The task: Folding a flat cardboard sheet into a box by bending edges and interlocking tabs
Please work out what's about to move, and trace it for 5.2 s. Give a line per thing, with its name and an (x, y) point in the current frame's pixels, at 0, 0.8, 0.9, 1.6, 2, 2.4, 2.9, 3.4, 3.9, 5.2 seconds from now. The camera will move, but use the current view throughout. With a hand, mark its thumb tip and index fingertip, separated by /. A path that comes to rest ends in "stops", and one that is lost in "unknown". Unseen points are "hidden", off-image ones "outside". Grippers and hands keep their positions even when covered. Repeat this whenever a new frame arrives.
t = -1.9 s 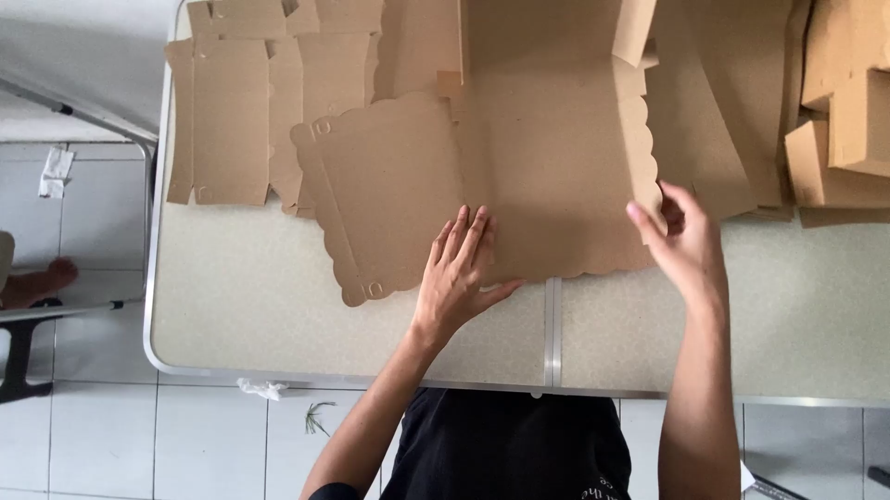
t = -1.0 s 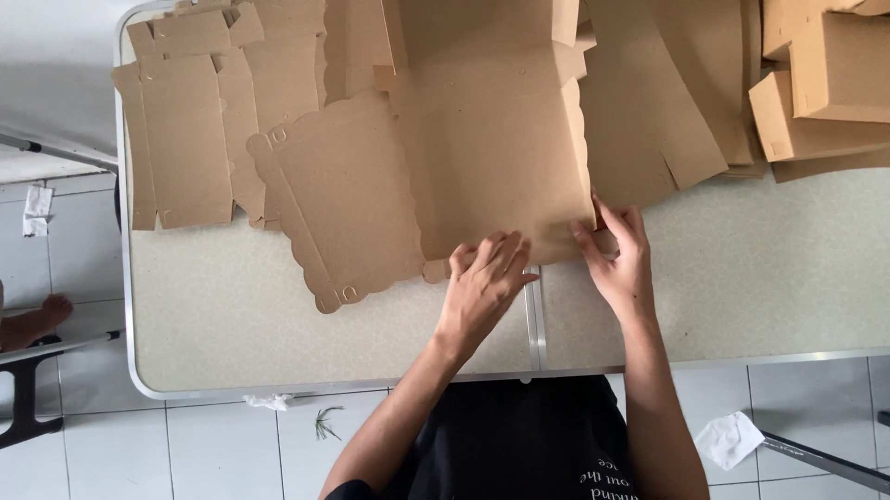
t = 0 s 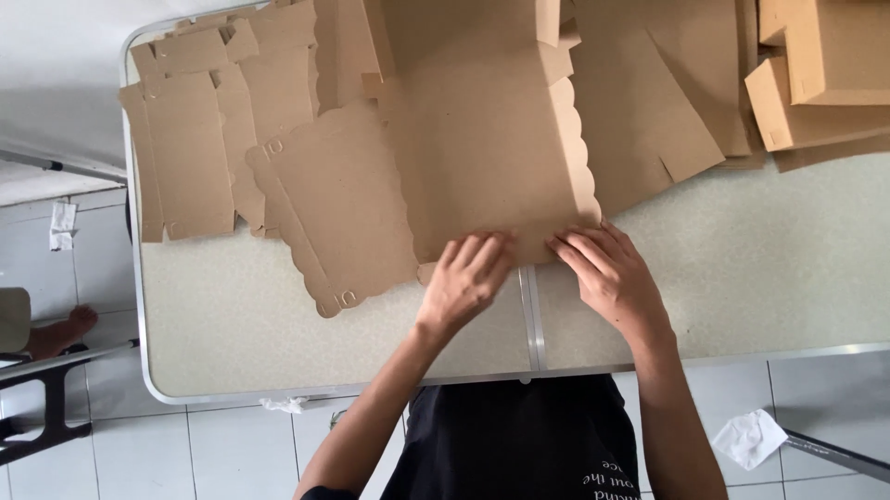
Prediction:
left hand: (512, 257)/(506, 252) (463, 250)/(462, 255) (466, 247)/(464, 247) (495, 280)/(490, 232) (466, 216)/(444, 175) (454, 199)/(428, 159) (455, 201)/(427, 161) (483, 264)/(474, 266) (428, 268)/(430, 268) (397, 274)/(416, 285)
right hand: (567, 255)/(549, 243) (548, 242)/(552, 241) (540, 237)/(542, 229) (484, 267)/(487, 214) (482, 221)/(485, 175) (495, 201)/(504, 152) (523, 198)/(534, 149) (536, 272)/(530, 213) (581, 258)/(583, 258) (621, 269)/(577, 256)

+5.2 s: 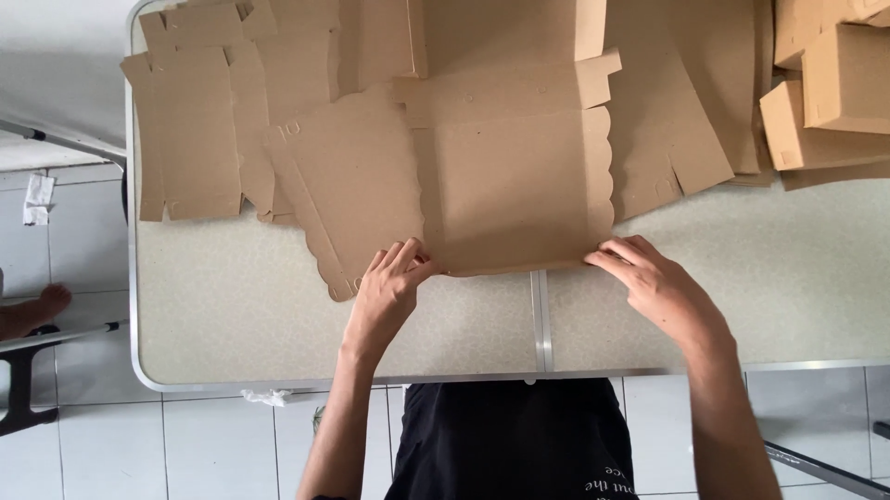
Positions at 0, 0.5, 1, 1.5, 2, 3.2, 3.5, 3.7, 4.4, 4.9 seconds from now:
left hand: (413, 268)/(431, 280) (463, 288)/(462, 258) (469, 281)/(480, 280) (460, 282)/(469, 276) (446, 278)/(456, 283) (440, 285)/(451, 277) (441, 287)/(431, 291) (462, 303)/(444, 289) (497, 280)/(480, 236) (446, 271)/(434, 248)
right hand: (633, 277)/(591, 262) (653, 271)/(599, 260) (632, 255)/(620, 251) (612, 258)/(615, 250) (588, 269)/(579, 275) (575, 297)/(562, 284) (595, 281)/(624, 278) (573, 290)/(606, 260) (556, 268)/(570, 226) (595, 305)/(592, 256)

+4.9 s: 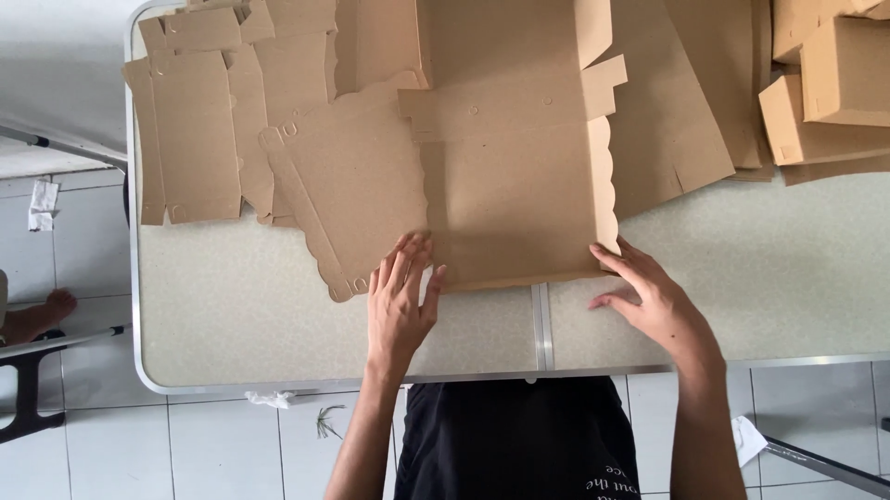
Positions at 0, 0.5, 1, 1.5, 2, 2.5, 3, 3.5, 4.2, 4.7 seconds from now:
scalloped brown cardboard box blank: (513, 139) (514, 139) (483, 145) (486, 149) (486, 151) (484, 150) stops
left hand: (445, 269)/(433, 247) (555, 281)/(579, 287) (558, 318)/(541, 306) (546, 292)/(542, 304) (546, 311)/(540, 321) (537, 300)/(525, 306) (530, 287)/(522, 281) (532, 292)/(516, 291) stops
right hand: (595, 301)/(592, 252) (630, 275)/(611, 258) (570, 284)/(548, 279) (559, 281)/(548, 276) (554, 281)/(556, 264) (554, 287)/(574, 253) (542, 291)/(564, 251) (541, 289)/(562, 259) (542, 291)/(559, 258) (544, 292)/(561, 265)

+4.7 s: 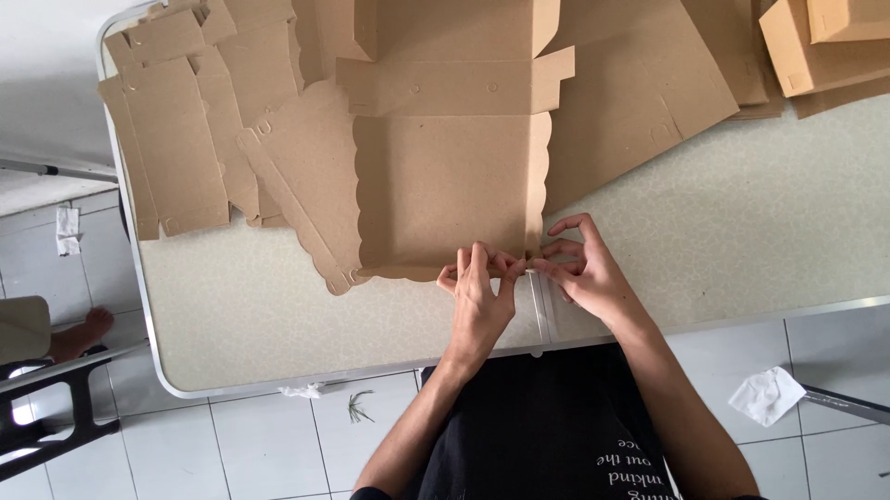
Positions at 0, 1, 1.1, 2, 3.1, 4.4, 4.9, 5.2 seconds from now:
left hand: (526, 263)/(505, 272) (524, 268)/(511, 267) (526, 266)/(512, 263) (517, 272)/(518, 266) (505, 278)/(498, 267) (483, 288)/(499, 275) (516, 290)/(504, 281) (511, 284)/(504, 281)
right hand: (536, 265)/(552, 235) (533, 260)/(558, 242) (533, 259)/(557, 243) (524, 266)/(543, 247) (524, 269)/(516, 268) (513, 282)/(515, 268) (517, 263)/(517, 266) (507, 255)/(506, 256)

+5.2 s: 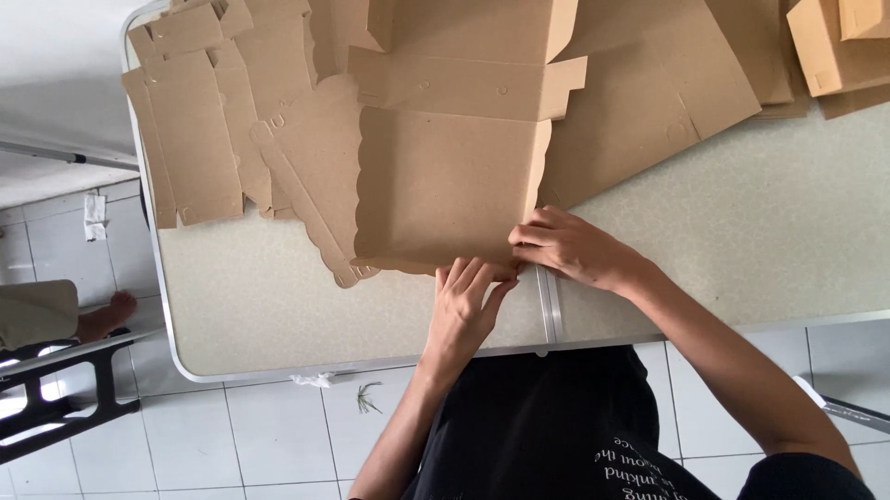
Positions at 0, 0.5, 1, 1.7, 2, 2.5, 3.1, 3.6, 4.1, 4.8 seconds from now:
scalloped brown cardboard box blank: (455, 122) (452, 120) (486, 145) (424, 64) (417, 63) (418, 60) (420, 53) (437, 63) (428, 57) (427, 54)
left hand: (517, 284)/(510, 281) (515, 274)/(514, 280) (567, 307)/(561, 318) (523, 183)/(523, 179) (513, 183)/(518, 185) (517, 187)/(520, 183) (514, 181)/(513, 164) (469, 173)/(463, 153) (358, 184)/(331, 194) (395, 189)/(407, 198)
right hand: (514, 254)/(513, 256) (551, 228)/(521, 221) (525, 142)/(549, 127) (527, 123)/(542, 102) (529, 165)/(534, 155) (527, 161)/(537, 173) (526, 164)/(548, 182) (543, 171)/(576, 191) (557, 126)/(577, 175) (567, 121)/(570, 110)

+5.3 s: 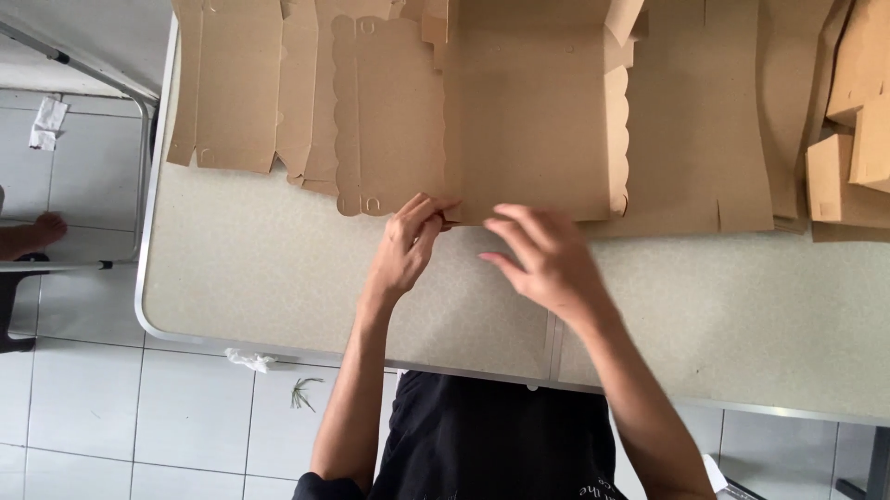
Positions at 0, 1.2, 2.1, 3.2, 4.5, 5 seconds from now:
left hand: (440, 211)/(459, 207) (451, 216)/(450, 205) (458, 217)/(464, 224) (471, 220)/(472, 222) (483, 226)/(476, 228) (487, 223)/(486, 229)
right hand: (488, 255)/(487, 227) (458, 225)/(461, 227) (476, 224)/(475, 198) (493, 221)/(487, 184) (495, 221)/(491, 186) (505, 223)/(492, 226)

